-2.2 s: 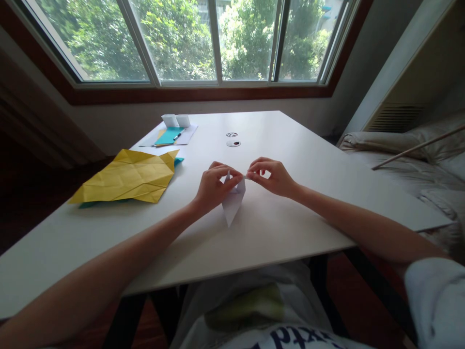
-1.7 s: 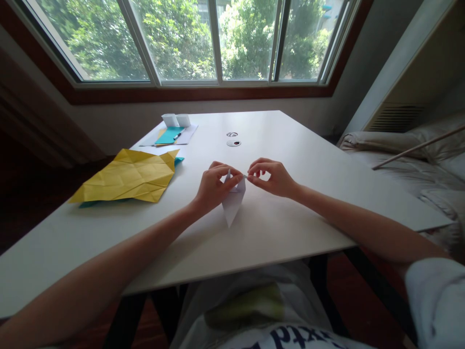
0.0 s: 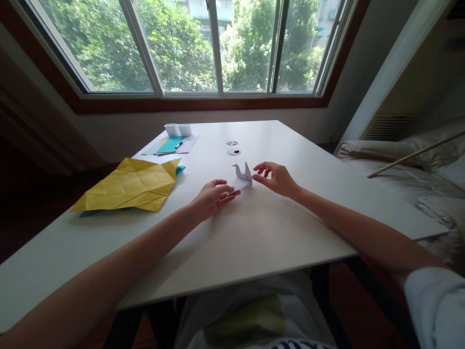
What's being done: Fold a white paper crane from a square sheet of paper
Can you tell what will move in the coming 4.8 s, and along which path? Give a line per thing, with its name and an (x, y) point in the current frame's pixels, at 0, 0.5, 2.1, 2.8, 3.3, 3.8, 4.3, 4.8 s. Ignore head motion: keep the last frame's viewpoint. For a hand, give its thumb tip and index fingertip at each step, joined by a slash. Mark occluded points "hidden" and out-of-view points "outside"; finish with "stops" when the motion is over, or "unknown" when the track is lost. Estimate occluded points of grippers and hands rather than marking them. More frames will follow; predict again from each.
white paper crane: (243, 178) (253, 179) (294, 144) stops
creased yellow paper sheet: (133, 186) (133, 186) (133, 186) (133, 186) (136, 189) (127, 189) (121, 184) (119, 184)
left hand: (235, 189)/(227, 182) (240, 190)/(235, 187) (229, 179)/(225, 180) (216, 177)/(213, 178) (153, 168)/(146, 165) (172, 178)/(154, 172) (183, 177)/(166, 183) (179, 179)/(165, 182)
right hand: (253, 177)/(254, 172) (258, 170)/(259, 171) (300, 142)/(299, 139) (313, 129)/(313, 123) (274, 170)/(269, 172) (271, 177)/(266, 179) stops

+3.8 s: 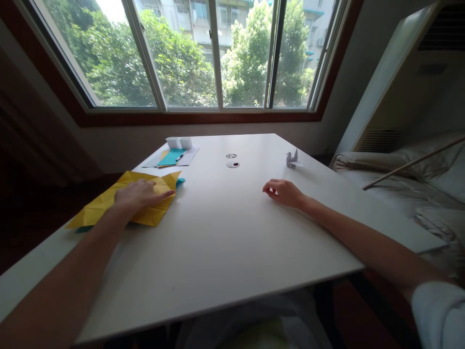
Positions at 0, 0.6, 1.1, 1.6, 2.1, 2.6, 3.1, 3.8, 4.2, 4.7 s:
creased yellow paper sheet: (129, 204) (125, 199) (122, 199) (144, 180) (167, 161) (214, 197) (234, 204) (243, 206) (241, 208) (247, 217)
left hand: (175, 194)/(158, 188) (185, 193)/(168, 198) (182, 194)/(167, 197) unknown
right hand: (270, 191)/(265, 193) (270, 192)/(265, 194) (269, 194)/(264, 196) (269, 194)/(264, 196) (269, 193)/(264, 195) (271, 190)/(266, 192) (269, 190)/(264, 192) (254, 224)/(243, 202) (273, 235)/(252, 200) (256, 205)/(257, 204)

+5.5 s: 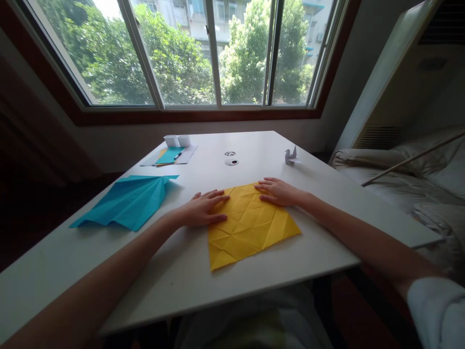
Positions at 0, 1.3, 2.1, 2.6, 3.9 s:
creased yellow paper sheet: (246, 220) (240, 201) (238, 201) (236, 197) (241, 206)
left hand: (227, 216)/(230, 196) (221, 206)/(225, 197) (212, 193)/(211, 179) (211, 187)/(206, 181) (208, 199)/(210, 199)
right hand: (260, 198)/(254, 187) (261, 206)/(254, 196) (260, 206)/(254, 197) (264, 192)/(262, 184) (271, 191)/(266, 192)

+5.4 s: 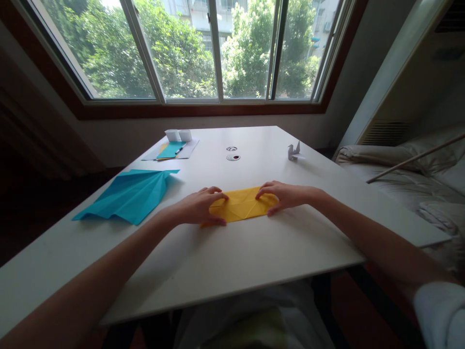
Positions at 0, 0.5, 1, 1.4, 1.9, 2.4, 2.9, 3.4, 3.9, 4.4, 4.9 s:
creased yellow paper sheet: (241, 204) (238, 197) (240, 194) (241, 193) (242, 194) (235, 183) (237, 191) (239, 189) stops
left hand: (226, 223)/(229, 200) (201, 221)/(212, 193) (209, 209)/(217, 195) (216, 200)/(220, 180) (215, 196)/(221, 194) (207, 173)/(209, 168) (211, 177)/(210, 171) stops
right hand: (269, 217)/(257, 201) (277, 206)/(264, 192) (277, 202)/(264, 190) (277, 202)/(264, 189) (271, 207)/(261, 190) (270, 172)/(263, 163) (269, 176)/(264, 170) (270, 174)/(265, 167) stops

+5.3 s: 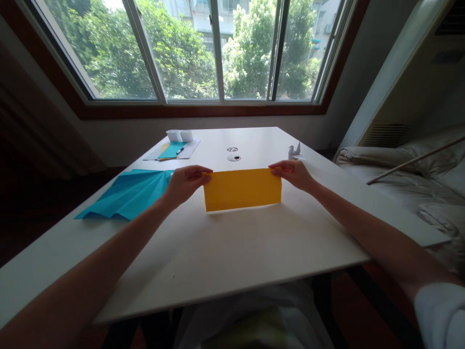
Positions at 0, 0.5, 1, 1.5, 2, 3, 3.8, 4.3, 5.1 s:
creased yellow paper sheet: (243, 189) (245, 203) (245, 204) (244, 204) (243, 204) (244, 204) (243, 202) (241, 198) (237, 210)
left hand: (213, 178)/(212, 173) (215, 195)/(220, 194) (217, 198)/(230, 199) (230, 198)/(228, 201) (242, 204)/(227, 201) (233, 219)/(229, 200) (208, 221)/(218, 195) (224, 211)/(223, 202) (234, 192)/(231, 194)
right hand: (272, 173)/(268, 169) (267, 188)/(264, 187) (266, 190)/(256, 194) (252, 195)/(260, 197) (246, 207)/(258, 196) (263, 217)/(256, 194) (281, 206)/(266, 185) (265, 198)/(257, 194) (257, 204)/(248, 202)

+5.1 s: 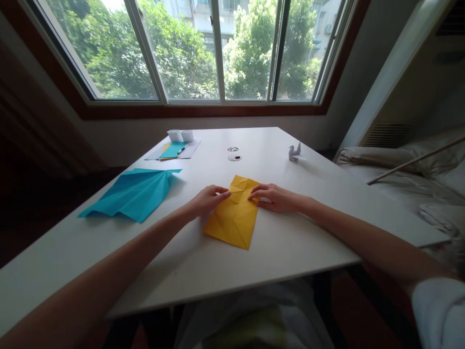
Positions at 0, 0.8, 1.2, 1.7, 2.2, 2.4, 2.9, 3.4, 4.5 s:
creased yellow paper sheet: (237, 208) (245, 218) (250, 210) (249, 201) (246, 200) (246, 198) (244, 195) (246, 198) (238, 197)
left hand: (234, 191)/(231, 193) (238, 190)/(245, 191) (235, 206)/(239, 203) (222, 203)/(224, 200) (219, 200)/(213, 186) (218, 196)/(216, 182) (216, 195)/(214, 190) (216, 196)/(216, 192) (215, 187)/(211, 185)
right hand: (257, 203)/(248, 201) (250, 198)/(250, 202) (260, 186)/(260, 189) (275, 190)/(277, 190) (275, 197)/(273, 188) (275, 195)/(273, 189) (275, 192)/(273, 189) (275, 189)/(271, 188) (267, 201)/(258, 182)

